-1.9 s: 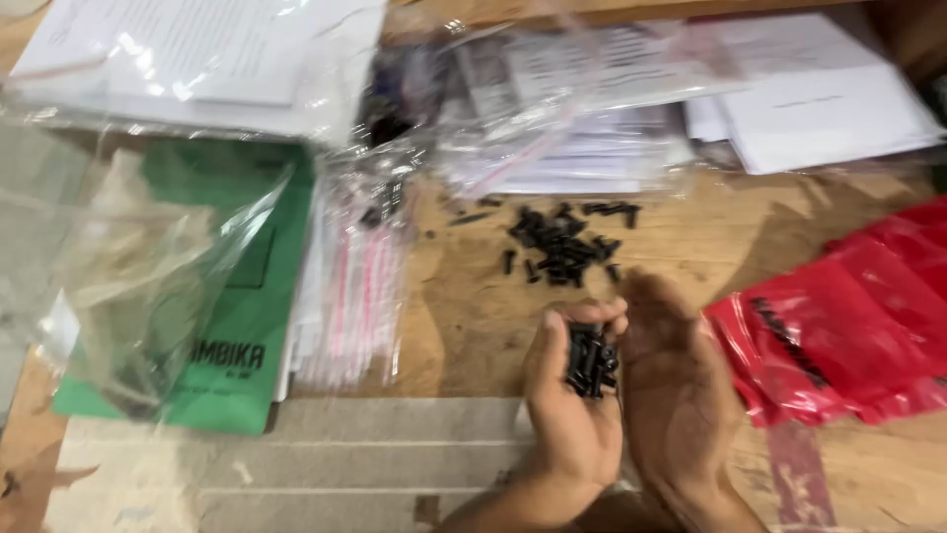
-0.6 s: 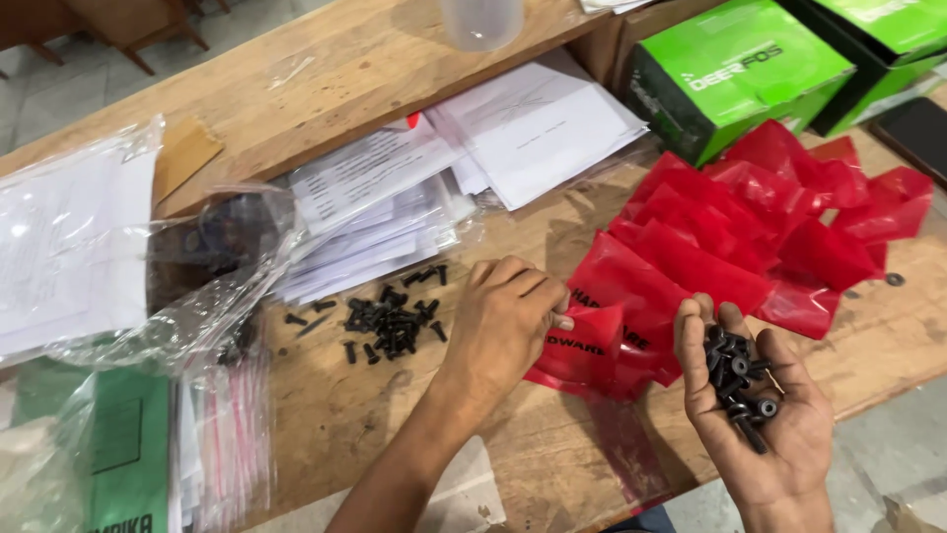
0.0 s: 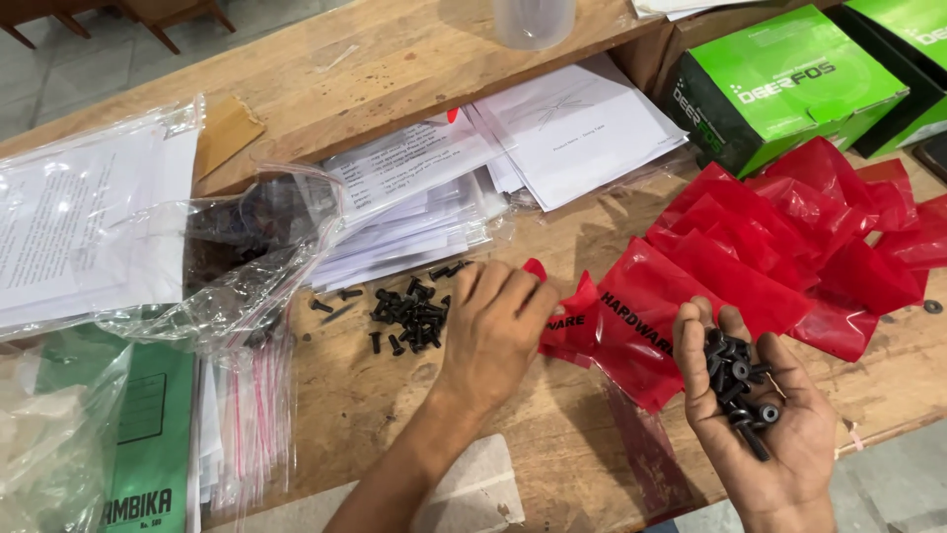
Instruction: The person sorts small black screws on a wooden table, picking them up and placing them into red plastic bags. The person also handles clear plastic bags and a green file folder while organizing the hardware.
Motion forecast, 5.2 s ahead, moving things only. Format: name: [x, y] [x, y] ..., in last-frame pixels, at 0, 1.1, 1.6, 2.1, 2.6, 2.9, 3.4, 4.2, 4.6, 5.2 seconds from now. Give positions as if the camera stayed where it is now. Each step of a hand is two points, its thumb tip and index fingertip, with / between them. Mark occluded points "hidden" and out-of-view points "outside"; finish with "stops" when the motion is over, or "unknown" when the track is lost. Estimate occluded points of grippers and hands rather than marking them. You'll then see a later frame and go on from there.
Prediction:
handful of black screws: [735, 385] [717, 375] [719, 384] [726, 387] [714, 407] [681, 420] [653, 392] [657, 395] [638, 349] [581, 314]
red plastic hardware bag: [567, 318] [538, 299] [539, 280] [579, 311] [558, 316] [562, 314] [552, 318] [574, 325] [567, 318] [582, 305]
left hand: [556, 301]/[553, 293] [600, 349]/[554, 318] [563, 306]/[527, 323] [562, 330]/[572, 297] [594, 372]/[604, 303] [587, 379]/[608, 317] [587, 384]/[603, 316] [625, 380]/[633, 325] [611, 372]/[624, 312] [562, 317]/[577, 274]
right hand: [771, 339]/[733, 312] [748, 327]/[714, 311] [752, 335]/[714, 317] [759, 336]/[723, 317] [743, 346]/[695, 340] [702, 360]/[639, 356] [686, 348]/[639, 341] [666, 328]/[636, 329] [676, 319]/[645, 324] [650, 323]/[620, 275]

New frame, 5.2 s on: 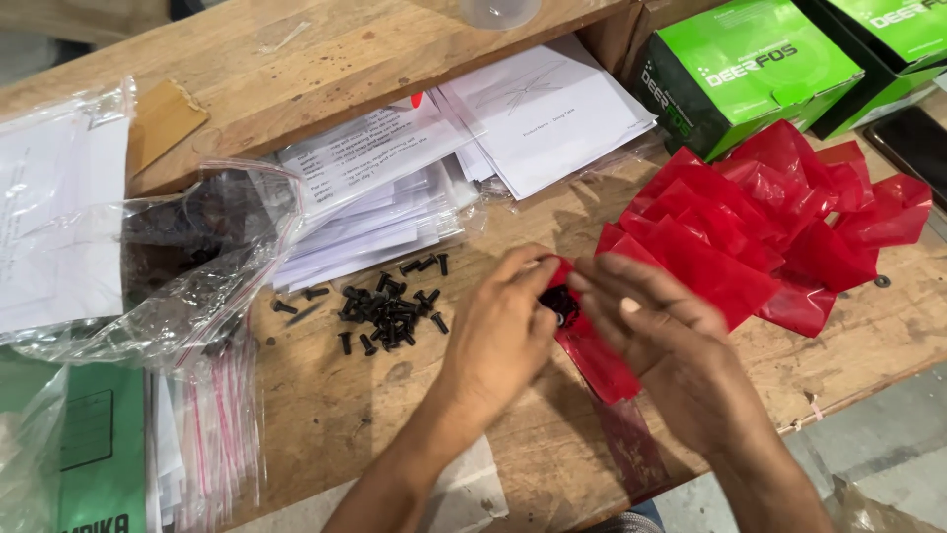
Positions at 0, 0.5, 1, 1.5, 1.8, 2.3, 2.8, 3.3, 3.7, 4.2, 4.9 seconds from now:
red plastic hardware bag: [559, 293] [532, 285] [556, 192] [563, 186] [560, 187] [560, 187] [564, 158] stops
left hand: [540, 307]/[555, 262] [492, 277]/[512, 251] [552, 246]/[495, 181] [555, 268]/[567, 214] [573, 263]/[583, 234] [652, 366]/[649, 284] [661, 379]/[657, 290] [607, 415]/[594, 353] [375, 352]/[376, 348] [358, 355]/[415, 354] [332, 353]/[400, 333]
right hand: [632, 311]/[600, 263] [589, 282]/[577, 269] [581, 174]/[589, 182] [615, 139]/[616, 115] [642, 205]/[640, 179] [577, 170]/[579, 157] [592, 150]/[595, 104] [592, 330]/[585, 298] [410, 327]/[427, 312] [422, 315]/[409, 287] [412, 328]/[398, 299]

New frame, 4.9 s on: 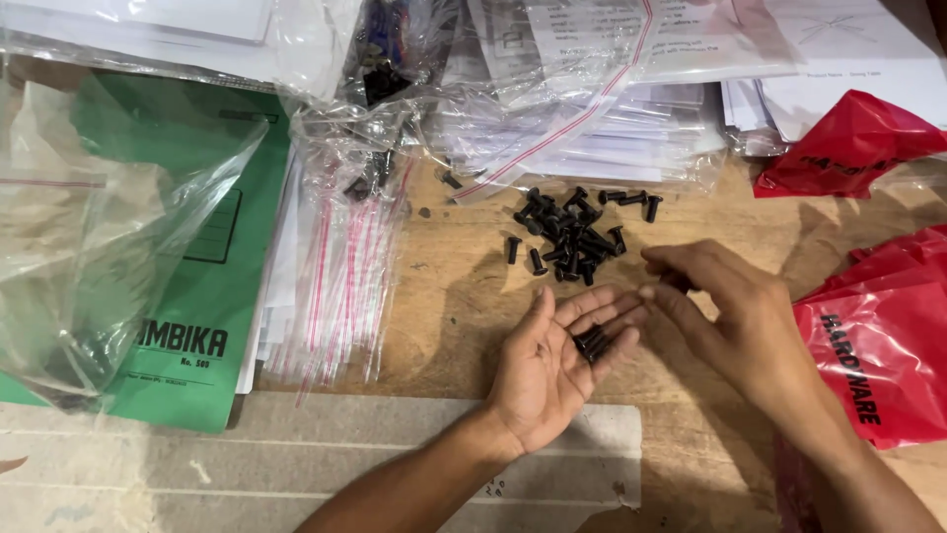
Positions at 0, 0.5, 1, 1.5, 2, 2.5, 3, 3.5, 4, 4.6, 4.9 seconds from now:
handful of black screws: [590, 343] [581, 340] [587, 342] [587, 333] [590, 334] [589, 335] [539, 256] [529, 252] [549, 276] [571, 279] [551, 268]
few black screws: hidden hidden hidden hidden hidden hidden hidden hidden hidden [667, 237] [722, 251]
left hand: [539, 286]/[619, 295] [528, 283]/[607, 289] [525, 282]/[610, 293] [522, 280]/[606, 287] [530, 284]/[605, 279] [531, 285]/[606, 279] [542, 272]/[546, 221] [532, 267]/[536, 219] [531, 282]/[556, 227] [577, 295]/[579, 237] [548, 274]/[558, 227]
right hand: [653, 298]/[649, 256] [641, 275]/[636, 243] [609, 270]/[610, 250] [634, 348]/[616, 318] [626, 355]/[609, 308] [632, 356]/[621, 300] [632, 272]/[624, 240] [645, 270]/[645, 258] [625, 250]/[624, 224] [682, 240]/[658, 215] [734, 214]/[721, 241]

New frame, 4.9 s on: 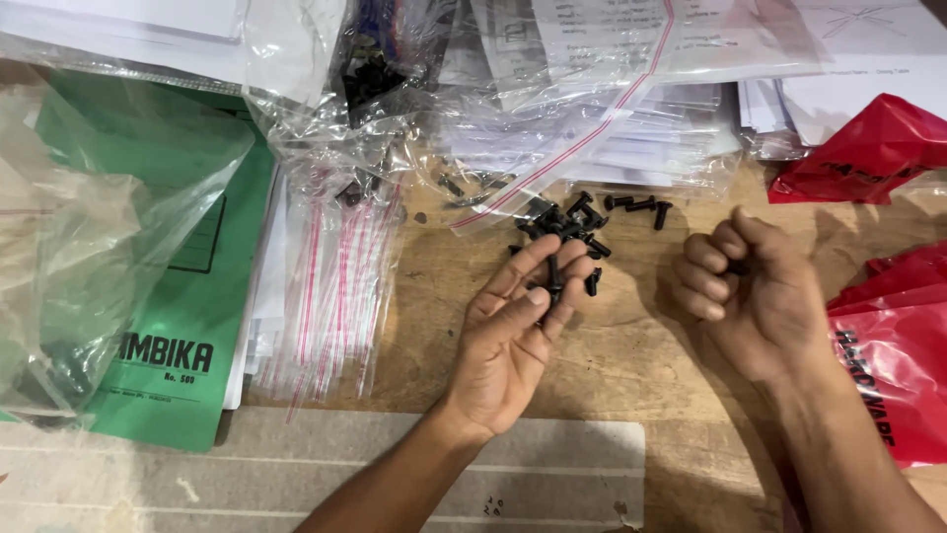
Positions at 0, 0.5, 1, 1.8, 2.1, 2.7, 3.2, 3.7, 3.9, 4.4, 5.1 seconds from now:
handful of black screws: [550, 287] [539, 290] [537, 295] [538, 298] [547, 312] [596, 332] [576, 331] [567, 335] [565, 338] [582, 344] [564, 379]
few black screws: [735, 266] [725, 251] [715, 237] [706, 277] [702, 291] [722, 304] [696, 302] [697, 307] [692, 311] [703, 309] hidden
left hand: [547, 295]/[557, 241] [537, 294]/[549, 244] [528, 291]/[546, 239] [529, 293]/[550, 242] [539, 306]/[561, 256] [581, 349]/[606, 280] [560, 345]/[583, 274] [542, 348]/[587, 272] [534, 341]/[585, 276] [537, 336]/[604, 280] [541, 336]/[583, 314]
right hand: [749, 226]/[735, 257] [653, 227]/[676, 210] [790, 177]/[704, 191] [664, 216]/[666, 218] [752, 247]/[696, 246] [733, 339]/[688, 247] [706, 355]/[669, 252] [730, 340]/[664, 258] [767, 289]/[656, 260] [832, 263]/[667, 254] [585, 387]/[544, 335]

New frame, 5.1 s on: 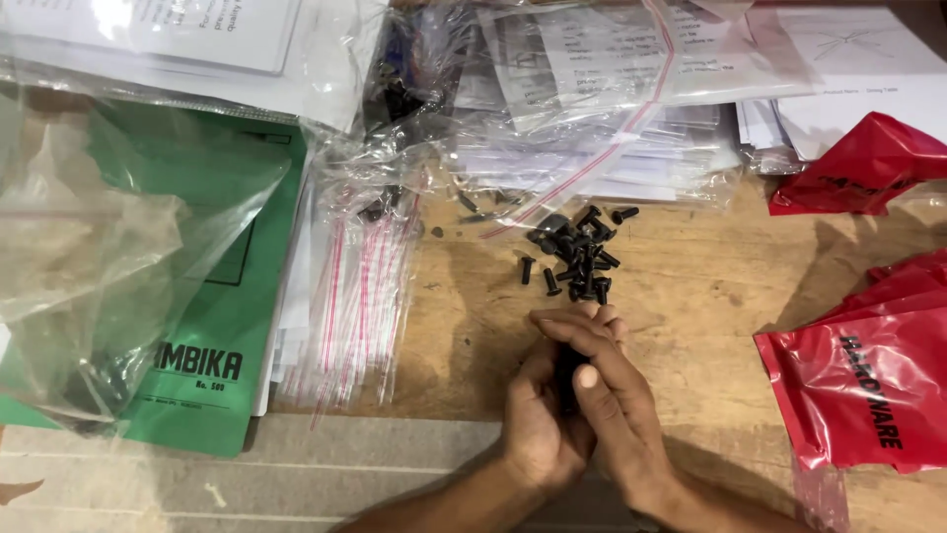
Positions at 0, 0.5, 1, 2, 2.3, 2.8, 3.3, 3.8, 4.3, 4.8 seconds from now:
handful of black screws: [568, 373] [620, 399] [629, 407] [620, 412] [622, 410] [618, 412] [620, 411] [621, 411] [583, 390] [575, 373]
few black screws: hidden hidden hidden hidden hidden [682, 271] [703, 296] [657, 257] [688, 298] [697, 302]
left hand: [547, 334]/[586, 314] [600, 347]/[632, 381] [627, 359]/[653, 402] [616, 362]/[644, 403] [617, 364]/[645, 402] [615, 363]/[643, 402] [614, 364]/[642, 403] [618, 363]/[642, 398] [559, 339]/[621, 328] [552, 345]/[609, 302]
right hand: [586, 374]/[549, 330] [631, 232]/[623, 207] [610, 241]/[613, 222] [631, 268]/[620, 258] [622, 266]/[614, 251] [749, 223]/[654, 226] [694, 245]/[657, 262] [656, 265]/[645, 272] [772, 254]/[659, 255] [798, 259]/[673, 252]

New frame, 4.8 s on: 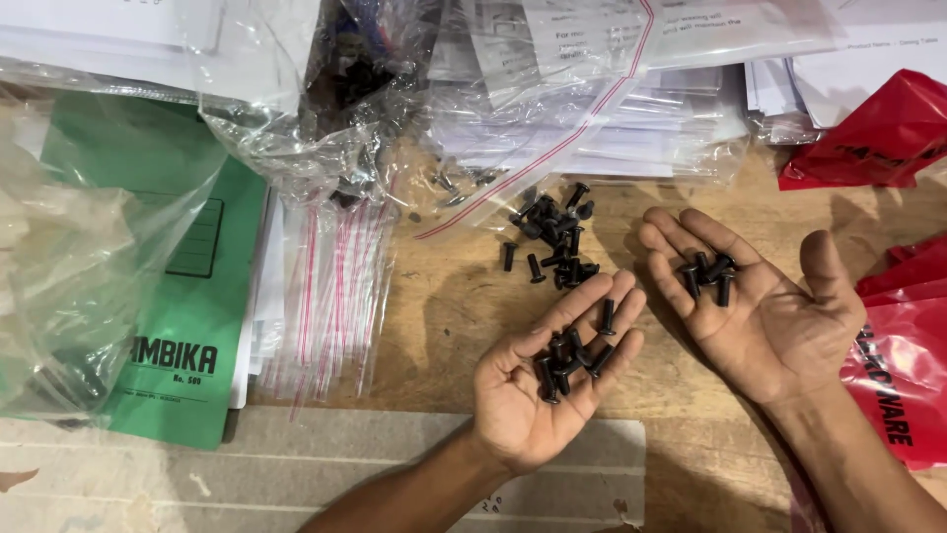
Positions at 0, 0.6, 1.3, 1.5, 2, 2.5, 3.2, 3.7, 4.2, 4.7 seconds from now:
handful of black screws: [570, 357] [554, 349] [580, 359] [580, 355] [580, 394] [592, 410] stops
few black screws: [707, 275] [689, 279] [710, 289] [712, 305] hidden hidden hidden hidden hidden hidden
few black screws: hidden hidden hidden hidden hidden [621, 278] [684, 279] [660, 276] [638, 272] [594, 304]
left hand: [544, 327]/[608, 278] [516, 315]/[589, 272] [539, 320]/[612, 278] [542, 316]/[606, 297] [552, 345]/[602, 342] [587, 345]/[601, 393] [585, 348]/[600, 396] [591, 347]/[606, 395] [587, 345]/[600, 395] [582, 346]/[598, 398]
right hand: [828, 227]/[681, 219] [799, 234]/[664, 225] [877, 243]/[681, 225] [808, 269]/[690, 249] [626, 362]/[615, 340] [607, 289]/[610, 259] [771, 217]/[662, 231] [587, 290]/[580, 257] [643, 281]/[639, 274] [613, 316]/[600, 286]

